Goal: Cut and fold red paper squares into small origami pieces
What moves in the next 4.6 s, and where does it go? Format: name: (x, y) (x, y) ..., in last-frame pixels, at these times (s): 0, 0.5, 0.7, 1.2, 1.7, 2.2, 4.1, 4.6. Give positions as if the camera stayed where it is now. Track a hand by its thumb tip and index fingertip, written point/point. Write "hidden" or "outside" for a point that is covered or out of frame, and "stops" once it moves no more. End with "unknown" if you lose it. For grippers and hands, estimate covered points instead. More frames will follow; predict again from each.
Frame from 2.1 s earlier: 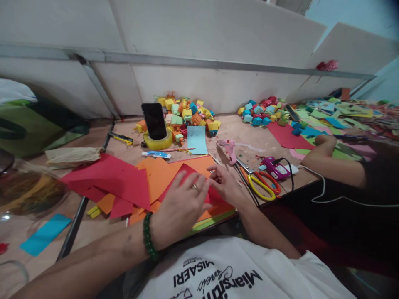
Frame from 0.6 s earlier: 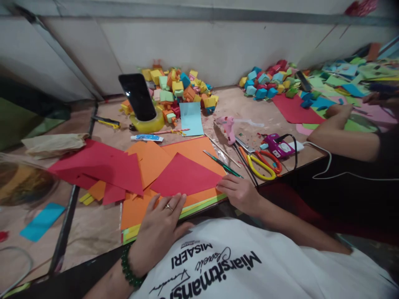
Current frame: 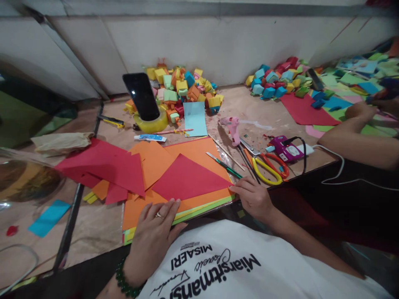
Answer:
red paper sheet being folded: (187, 179) (188, 180) (186, 179) (184, 181) (183, 180) (185, 181) (159, 220) (158, 225)
left hand: (183, 221)/(181, 201) (183, 220)/(181, 201) (182, 218)/(181, 202) (180, 219)/(179, 203) (180, 219)/(177, 203) (178, 219)/(178, 202) (127, 206)/(132, 201) (144, 202)/(143, 193)
right hand: (239, 188)/(227, 190) (242, 184)/(236, 189) (221, 191)/(210, 191) (225, 192)/(214, 193) (213, 191)/(204, 194) (199, 178)/(209, 174) (214, 168)/(217, 147) (207, 179)/(205, 179)

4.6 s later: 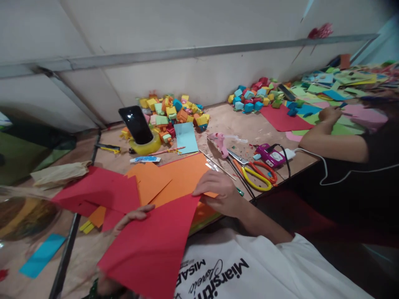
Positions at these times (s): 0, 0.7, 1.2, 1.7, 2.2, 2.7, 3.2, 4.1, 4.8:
red paper sheet being folded: (155, 245) (161, 223) (178, 205) (176, 202) (176, 202) (176, 202) (177, 206) (174, 213) (171, 215)
left hand: (140, 223)/(140, 215) (165, 205)/(163, 205) (177, 188)/(173, 193) (173, 185)/(171, 192) (169, 187)/(165, 197) (173, 187)/(166, 197) (175, 189)/(166, 199) (176, 193)/(166, 203) (177, 190)/(175, 191)
right hand: (197, 194)/(195, 194) (193, 204)/(195, 198) (190, 182)/(196, 167) (188, 182)/(195, 170) (197, 175)/(203, 170) (203, 176)/(210, 167) (213, 171)/(214, 157) (205, 178)/(203, 165) (186, 187)/(182, 176)

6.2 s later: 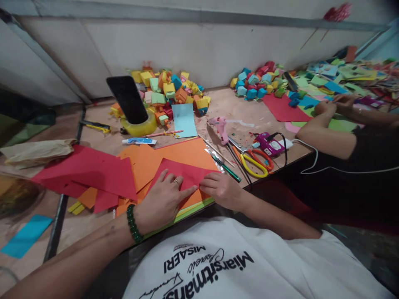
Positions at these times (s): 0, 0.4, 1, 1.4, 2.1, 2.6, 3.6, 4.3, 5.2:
red paper sheet being folded: (181, 177) (181, 178) (178, 180) (177, 180) (176, 182) (176, 181) (177, 191) (187, 193) (187, 182)
left hand: (180, 195)/(196, 187) (198, 210)/(200, 186) (184, 227)/(181, 201) (182, 225)/(180, 200) (169, 228)/(173, 208) (166, 227)/(171, 208) (156, 211)/(170, 201) (158, 202)/(167, 199) (171, 188)/(167, 180)
right hand: (205, 187)/(200, 190) (220, 179)/(211, 183) (196, 200)/(189, 196) (223, 184)/(209, 182) (217, 188)/(209, 183) (215, 185)/(212, 185) (204, 182)/(189, 183) (208, 190)/(195, 187) (205, 183)/(203, 169)

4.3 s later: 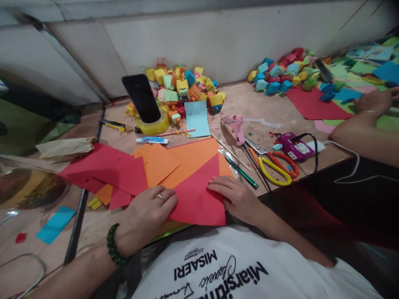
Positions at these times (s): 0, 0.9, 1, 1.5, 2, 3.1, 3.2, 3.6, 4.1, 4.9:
red paper sheet being folded: (198, 197) (198, 186) (198, 186) (198, 185) (198, 188) (197, 182) stops
left hand: (168, 205)/(178, 201) (182, 190)/(178, 181) (181, 189)/(179, 176) (179, 189)/(174, 166) (177, 198)/(178, 182) (179, 187)/(176, 166) (178, 187)/(176, 168) (177, 191)/(178, 174) (177, 190)/(178, 175) (177, 191)/(184, 185)
right hand: (220, 195)/(207, 192) (217, 188)/(215, 172) (216, 186)/(215, 170) (211, 189)/(213, 172) (208, 201)/(207, 178) (215, 188)/(214, 172) stops

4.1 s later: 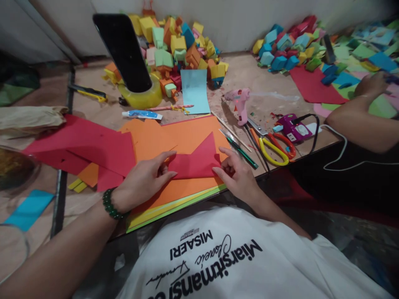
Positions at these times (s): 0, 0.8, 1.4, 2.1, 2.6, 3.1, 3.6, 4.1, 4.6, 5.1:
left hand: (175, 170)/(175, 155) (175, 171)/(181, 166) (170, 175)/(187, 174) (162, 180)/(183, 176) (165, 180)/(183, 177) (170, 180)/(186, 175) (168, 182)/(178, 181) (161, 179)/(172, 185) (167, 179)/(189, 174) (175, 165)/(174, 146)

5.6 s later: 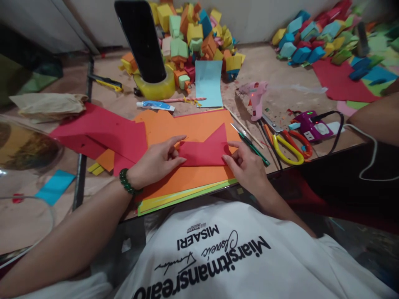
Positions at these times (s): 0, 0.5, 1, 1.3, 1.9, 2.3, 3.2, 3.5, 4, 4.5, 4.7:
left hand: (186, 157)/(186, 138) (188, 160)/(185, 135) (187, 155)/(183, 135) (189, 157)/(184, 133) (186, 157)/(187, 139) (182, 159)/(190, 148) (177, 167)/(197, 164) (179, 167)/(194, 166) (180, 173)/(189, 170) (178, 174)/(191, 170) (176, 174)/(191, 170)
right hand: (224, 156)/(225, 145) (221, 159)/(226, 143) (223, 157)/(227, 142) (224, 155)/(228, 141) (222, 156)/(228, 141) (222, 157)/(227, 141) (224, 155)/(228, 142) (223, 157)/(228, 142) (226, 158)/(217, 150) (204, 173)/(200, 169) (223, 173)/(219, 172)

